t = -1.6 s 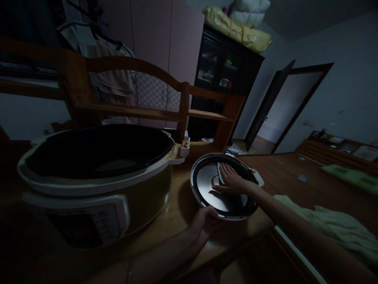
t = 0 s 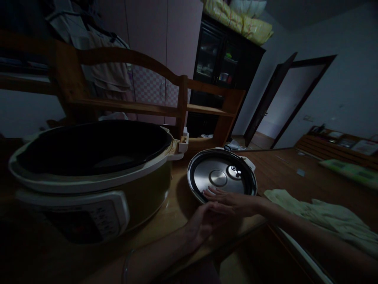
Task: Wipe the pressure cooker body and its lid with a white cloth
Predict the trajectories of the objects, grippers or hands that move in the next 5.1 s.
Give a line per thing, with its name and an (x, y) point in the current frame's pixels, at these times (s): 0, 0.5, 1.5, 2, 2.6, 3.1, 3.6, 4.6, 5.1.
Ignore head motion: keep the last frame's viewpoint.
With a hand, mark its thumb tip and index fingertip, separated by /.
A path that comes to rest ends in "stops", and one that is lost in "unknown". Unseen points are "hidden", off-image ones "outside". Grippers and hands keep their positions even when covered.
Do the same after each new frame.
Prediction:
round pressure cooker lid: (221, 180) (226, 181) (230, 184) stops
small white cloth: (210, 192) (215, 197) (243, 198) (245, 193) (238, 201) (237, 185) (233, 173) (238, 176) (239, 180)
left hand: (217, 206)/(223, 204) (221, 215)/(224, 211) (224, 216)/(228, 213) (223, 216)/(228, 215) (224, 215)/(229, 215) (222, 215)/(227, 213) stops
right hand: (214, 208)/(203, 195) (227, 213)/(214, 202) (242, 202)/(245, 207) (245, 201)/(243, 199) (244, 211)/(234, 209) (242, 200)/(233, 184) (239, 184)/(230, 169) (247, 185)/(235, 180) (247, 193)/(237, 186)

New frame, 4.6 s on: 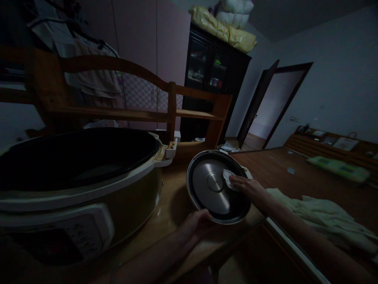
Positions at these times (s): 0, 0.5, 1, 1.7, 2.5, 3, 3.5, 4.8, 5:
small white cloth: (229, 178) (230, 183) (226, 179) (220, 175) (197, 179) (204, 181) (207, 181) (218, 184) (220, 183)

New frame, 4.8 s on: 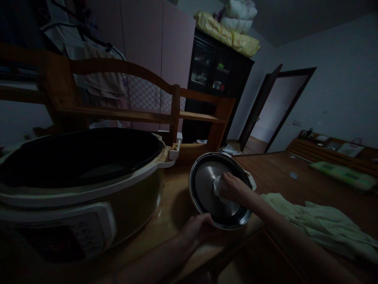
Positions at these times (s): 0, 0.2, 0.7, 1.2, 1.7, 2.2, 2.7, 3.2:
small white cloth: (219, 186) (222, 185) (220, 184) (213, 193) (229, 192) (219, 182) (219, 183) (216, 186)
right hand: (222, 191)/(222, 183) (226, 188)/(224, 184) (225, 187)/(221, 180) (220, 197)/(211, 195) (232, 192)/(230, 194) (223, 181)/(219, 180) (221, 189)/(216, 178) (217, 193)/(213, 180)

